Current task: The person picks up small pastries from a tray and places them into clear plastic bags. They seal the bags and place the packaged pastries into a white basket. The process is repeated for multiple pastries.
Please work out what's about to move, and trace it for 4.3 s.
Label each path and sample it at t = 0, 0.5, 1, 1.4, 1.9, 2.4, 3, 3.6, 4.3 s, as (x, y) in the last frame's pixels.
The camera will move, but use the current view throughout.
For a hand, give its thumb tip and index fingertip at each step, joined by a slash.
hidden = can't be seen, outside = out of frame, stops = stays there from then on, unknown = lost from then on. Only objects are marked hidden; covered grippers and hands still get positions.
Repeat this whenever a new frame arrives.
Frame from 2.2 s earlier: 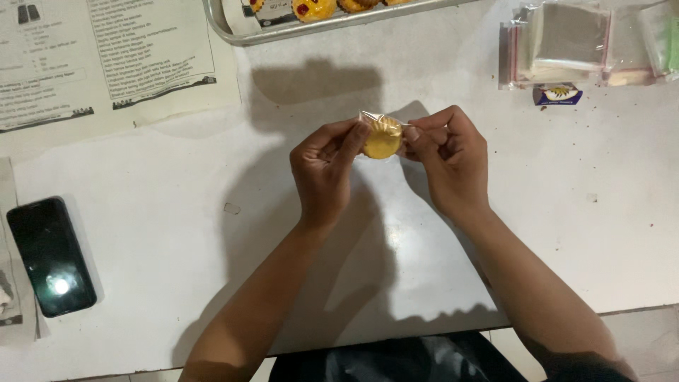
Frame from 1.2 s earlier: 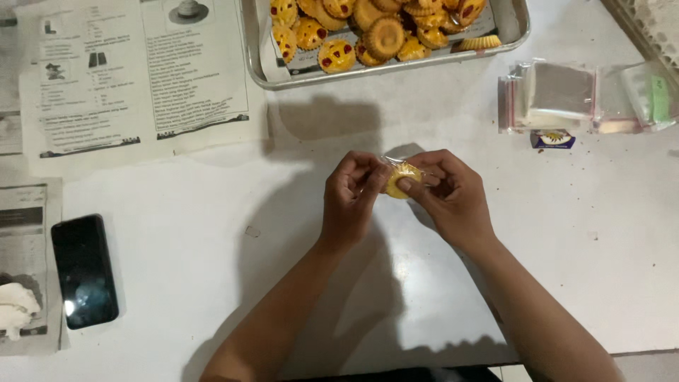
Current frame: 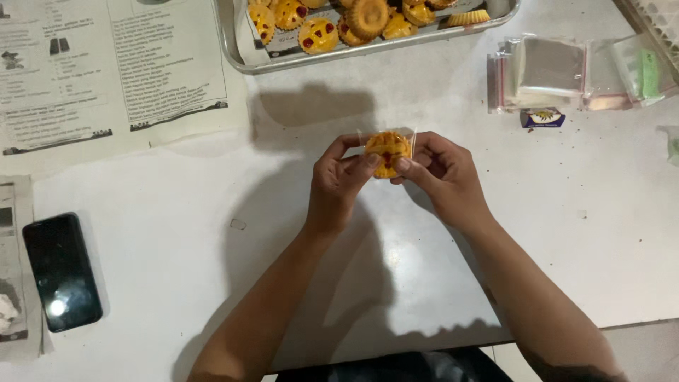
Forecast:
jam pastry in clear bag: (387, 154) (386, 150) (389, 151) (421, 127) outside outside outside outside (676, 21)
left hand: (372, 158)/(374, 144) (362, 149)/(370, 134) (368, 150)/(363, 134) (381, 166)/(367, 141) (407, 188)/(402, 188) (390, 196)/(383, 199) (403, 184)/(400, 188) (404, 186)/(400, 190) (396, 183)/(392, 185)
right hand: (405, 157)/(399, 141) (402, 153)/(395, 141) (404, 153)/(400, 134) (447, 129)/(449, 107) outside outside outside outside (675, 27)/outside

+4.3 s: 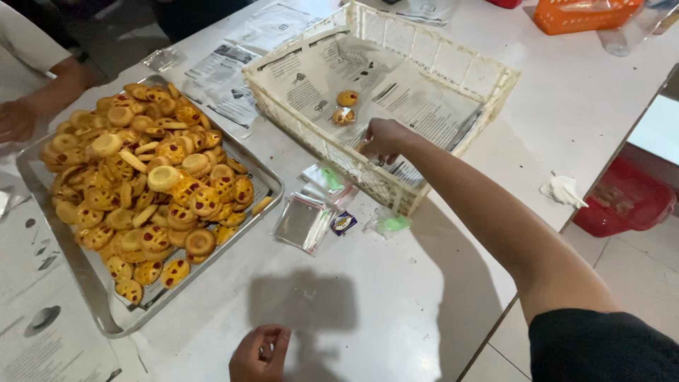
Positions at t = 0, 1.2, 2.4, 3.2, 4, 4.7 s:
jam pastry in clear bag: (364, 146) (339, 173) stops
round pastry with red jam spots: hidden hidden (223, 269) (250, 314) (244, 316) (245, 318)
left hand: (284, 330)/(285, 333) (241, 309)/(242, 315) (222, 331)/(213, 312) (246, 317)/(243, 312) stops
right hand: (364, 150)/(368, 139) (244, 310)/(240, 309) (220, 293)/(226, 255) (332, 201)/(328, 194) (341, 193)/(332, 188) (347, 207)/(346, 197)

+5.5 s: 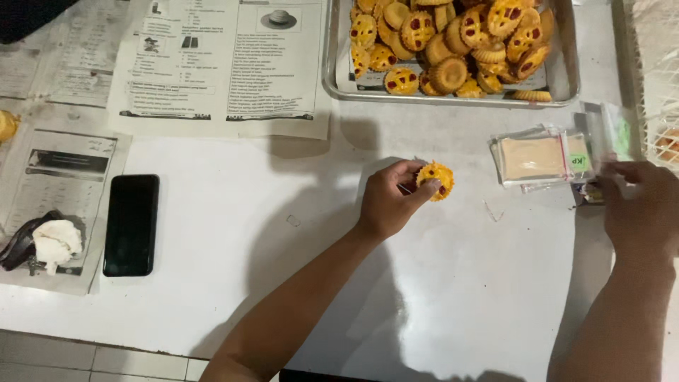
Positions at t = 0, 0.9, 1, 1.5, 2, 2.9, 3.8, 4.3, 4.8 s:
round pastry with red jam spots: (435, 181) (436, 181) (435, 181) (443, 178) (529, 169) (512, 139) (503, 160) (536, 201) (549, 192)
pack of clear bags with green label: (613, 134) (613, 134) (613, 134) (613, 134) (613, 134) (613, 134) (613, 134) (624, 141) (645, 148)
stack of clear red-striped bags: (530, 158) (530, 158) (530, 158) (521, 157) (541, 176) (547, 160) (556, 176) (591, 207) (591, 207)
left hand: (437, 184)/(429, 169) (439, 183)/(431, 172) (438, 184)/(431, 172) (447, 179)/(438, 169) (528, 173)/(521, 158) (521, 141)/(509, 128) (506, 161)/(496, 150) (545, 204)/(534, 187) (557, 194)/(549, 180)
right hand: (604, 179)/(609, 170) (628, 177)/(625, 172) (620, 176)/(617, 163) (537, 164)/(566, 152) (551, 166)/(564, 165) (531, 183)/(560, 164) (613, 195)/(625, 185) (600, 183)/(613, 181) outside

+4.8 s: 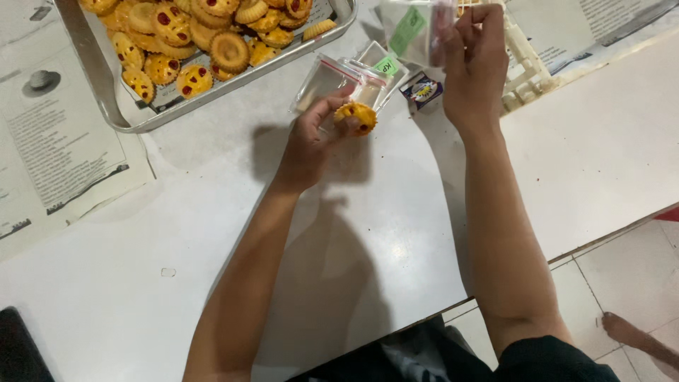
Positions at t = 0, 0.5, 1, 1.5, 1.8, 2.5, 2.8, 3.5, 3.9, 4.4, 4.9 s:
round pastry with red jam spots: (355, 118) (344, 106) (330, 103) (345, 108) (348, 110) (335, 108) (340, 113) (306, 113) stops
pack of clear bags with green label: (414, 31) (360, 76) (342, 79) (346, 80) (349, 82) (352, 82) (355, 84) (336, 85) (327, 83) (319, 80) (324, 85)
left hand: (354, 119)/(357, 105) (339, 107)/(346, 81) (327, 104)/(330, 83) (340, 108)/(344, 95) (344, 113)/(345, 101) (329, 111)/(339, 88) (336, 116)/(346, 100) (296, 119)/(310, 76) (302, 112)/(314, 92) (300, 109)/(308, 87) (301, 106)/(310, 94)
right hand: (452, 33)/(458, 34) (396, 68)/(395, 54) (377, 67)/(384, 45) (381, 58)/(392, 32) (386, 55)/(394, 52) (375, 77)/(371, 77) (359, 97)/(386, 107) (363, 93)/(356, 102) (343, 108)/(335, 69) (333, 109)/(341, 91) (348, 96)/(356, 96)

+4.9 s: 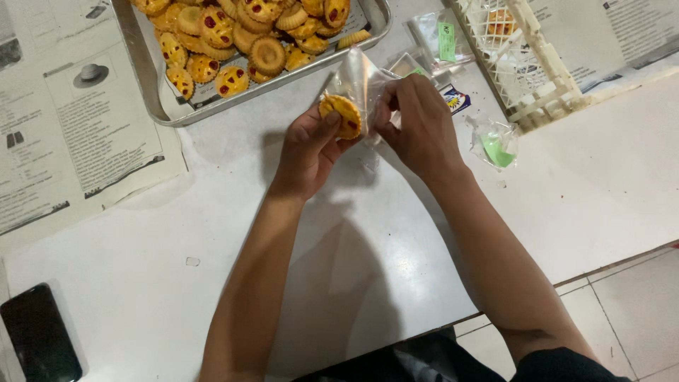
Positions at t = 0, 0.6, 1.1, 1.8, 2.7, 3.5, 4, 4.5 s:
round pastry with red jam spots: (341, 117) (329, 115) (298, 97) (316, 105) (318, 116) (304, 124) (296, 111) (296, 108)
pack of clear bags with green label: (359, 92) (348, 107) (320, 106) (335, 101) (336, 121) (319, 136) (313, 122) (310, 113)
left hand: (337, 110)/(346, 100) (326, 111)/(337, 99) (299, 98)/(312, 93) (312, 101)/(323, 94) (315, 110)/(324, 109) (305, 108)/(310, 113) (291, 104)/(302, 102) (295, 105)/(303, 98)
right hand: (380, 104)/(388, 105) (373, 111)/(370, 105) (357, 124)/(360, 121) (341, 131)/(338, 123) (340, 133)/(343, 135) (336, 143)/(340, 141) (339, 139)/(341, 136) (335, 142)/(332, 132)

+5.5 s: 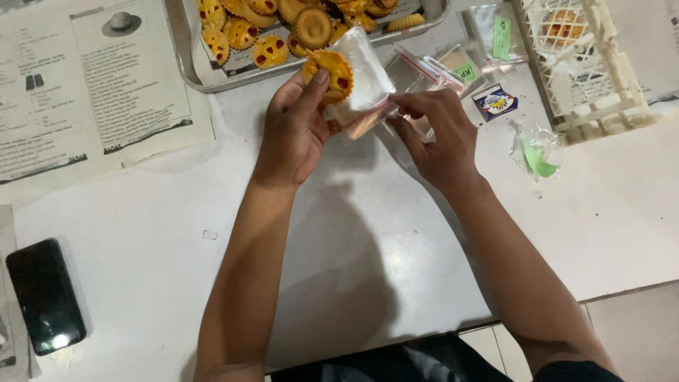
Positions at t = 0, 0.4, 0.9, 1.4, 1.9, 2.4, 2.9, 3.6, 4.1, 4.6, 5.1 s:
round pastry with red jam spots: (328, 75) (328, 76) (324, 74) (336, 77) (319, 69) (326, 74) (325, 74) (329, 78) (291, 67) (337, 81) (350, 86)
pack of clear bags with green label: (359, 82) (360, 83) (357, 87) (365, 81) (352, 77) (355, 82) (355, 87) (357, 90) (324, 80) (364, 79) (370, 82)
left hand: (322, 73)/(339, 56) (321, 73)/(337, 56) (318, 72)/(334, 59) (332, 77)/(343, 62) (314, 69)/(326, 53) (321, 72)/(333, 60) (320, 63)/(331, 67) (323, 72)/(336, 73) (288, 64)/(306, 70) (333, 76)/(342, 63) (344, 82)/(348, 68)
right hand: (391, 114)/(400, 96) (395, 113)/(399, 102) (397, 120)/(391, 119) (388, 111)/(394, 107) (393, 116)/(395, 108) (385, 119)/(388, 111) (383, 123)/(382, 116) (376, 122)/(384, 124) (367, 142)/(371, 141) (379, 113)/(388, 107) (390, 112)/(397, 118)

